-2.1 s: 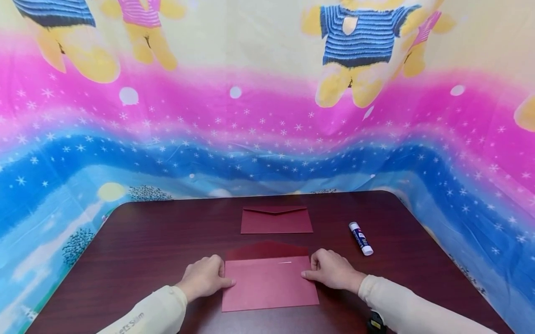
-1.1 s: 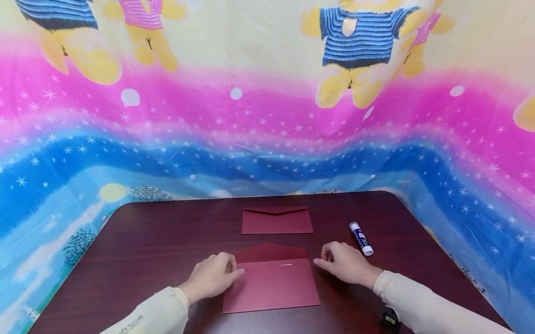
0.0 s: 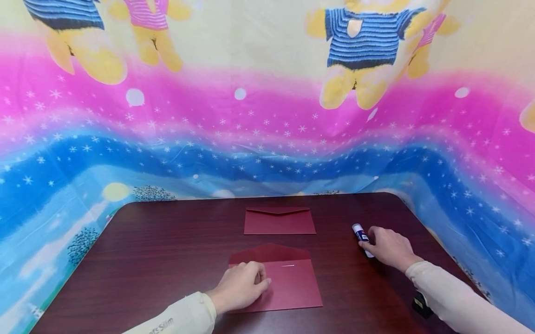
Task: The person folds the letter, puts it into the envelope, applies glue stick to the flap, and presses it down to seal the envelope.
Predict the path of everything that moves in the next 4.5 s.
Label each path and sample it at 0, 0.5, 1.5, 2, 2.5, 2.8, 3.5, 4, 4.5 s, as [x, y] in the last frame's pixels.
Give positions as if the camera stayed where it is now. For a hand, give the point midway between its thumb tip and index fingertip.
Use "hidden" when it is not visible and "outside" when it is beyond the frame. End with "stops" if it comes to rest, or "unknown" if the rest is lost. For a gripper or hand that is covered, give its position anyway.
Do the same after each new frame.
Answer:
blue and white glue stick: [363, 239] [362, 238] [329, 241] [304, 254] [287, 268] [283, 269] [281, 270] [279, 266] [279, 265]
translucent glue stick cap: [357, 228] [352, 229] [313, 233] [289, 249] [270, 262] [267, 263] hidden hidden hidden
left hand: [270, 285] [275, 288] [270, 270] [265, 259] [272, 264] [272, 267] [277, 269] [275, 270] [273, 271]
right hand: [368, 243] [368, 245] [332, 245] [310, 260] [291, 271] [285, 273] [278, 275] [275, 273] [273, 271]

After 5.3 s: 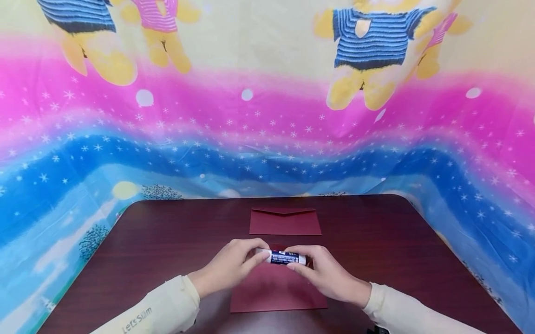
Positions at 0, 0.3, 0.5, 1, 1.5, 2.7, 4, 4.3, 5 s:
blue and white glue stick: [284, 257] [286, 252] [295, 248] [296, 250] [296, 251] [290, 244] [275, 245] stops
translucent glue stick cap: [263, 255] [253, 243] [231, 231] [203, 230] [191, 241] [188, 246] stops
left hand: [272, 256] [259, 242] [240, 230] [211, 234] [196, 244] [230, 233] [270, 240] stops
right hand: [285, 262] [288, 256] [297, 254] [299, 255] [298, 256] [291, 249] stops

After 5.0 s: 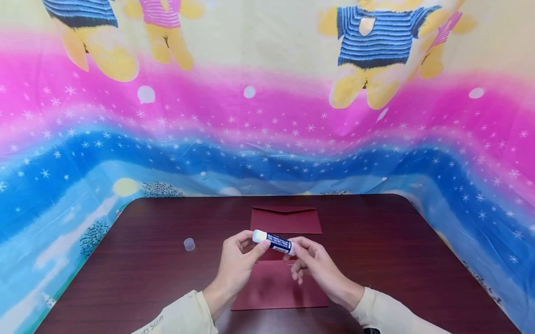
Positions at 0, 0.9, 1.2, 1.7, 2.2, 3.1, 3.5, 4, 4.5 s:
blue and white glue stick: [274, 242] [279, 250] [285, 245] [285, 244] [284, 248] [265, 260] [262, 263] [263, 262] [273, 262]
left hand: [271, 240] [279, 248] [263, 247] [249, 273] [246, 290] stops
right hand: [290, 249] [287, 252] [292, 247] [294, 246] [288, 248] [264, 262] [261, 266] [263, 267] [272, 266]

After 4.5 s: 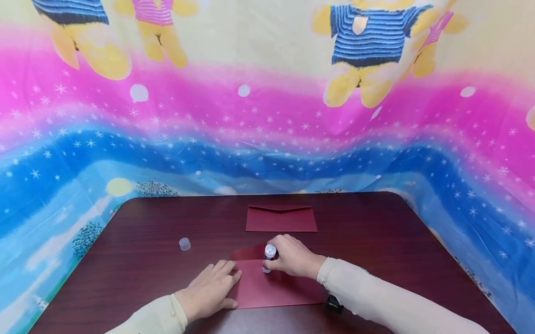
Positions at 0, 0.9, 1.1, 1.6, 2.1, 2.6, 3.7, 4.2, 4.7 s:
blue and white glue stick: [268, 260] [293, 258] [296, 258] [292, 256] [267, 256] [253, 259] [272, 258] [287, 258] [294, 257]
right hand: [268, 265] [291, 262] [293, 262] [290, 259] [266, 259] [252, 265] [271, 263] [285, 263] [292, 262]

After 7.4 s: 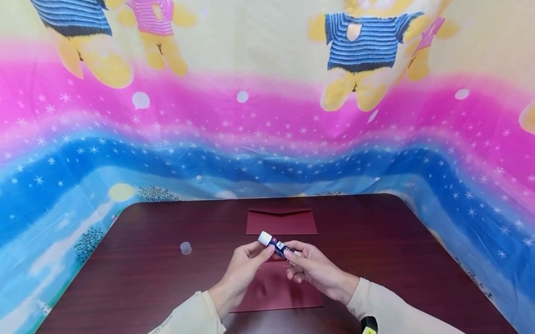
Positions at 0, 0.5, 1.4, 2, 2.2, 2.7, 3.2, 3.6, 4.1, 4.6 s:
left hand: [277, 245] [271, 241] [269, 242] [271, 244] [272, 244] [273, 247] [272, 252] [242, 241] [196, 243] [189, 251]
right hand: [284, 252] [287, 258] [287, 260] [288, 262] [288, 264] [287, 264] [288, 259] stops

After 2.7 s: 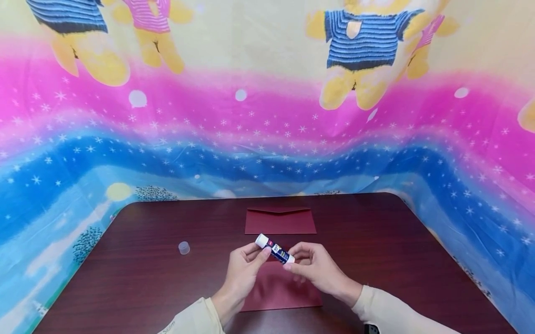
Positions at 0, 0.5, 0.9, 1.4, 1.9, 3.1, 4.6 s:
blue and white glue stick: [275, 250] [277, 250] [280, 248] [279, 252] [279, 252] [272, 252] [272, 262]
translucent glue stick cap: [184, 248] [184, 248] [184, 248] [184, 248] [184, 248] [239, 248] [251, 262]
left hand: [272, 246] [271, 251] [241, 241] [194, 243] [188, 251] [242, 247] [253, 264]

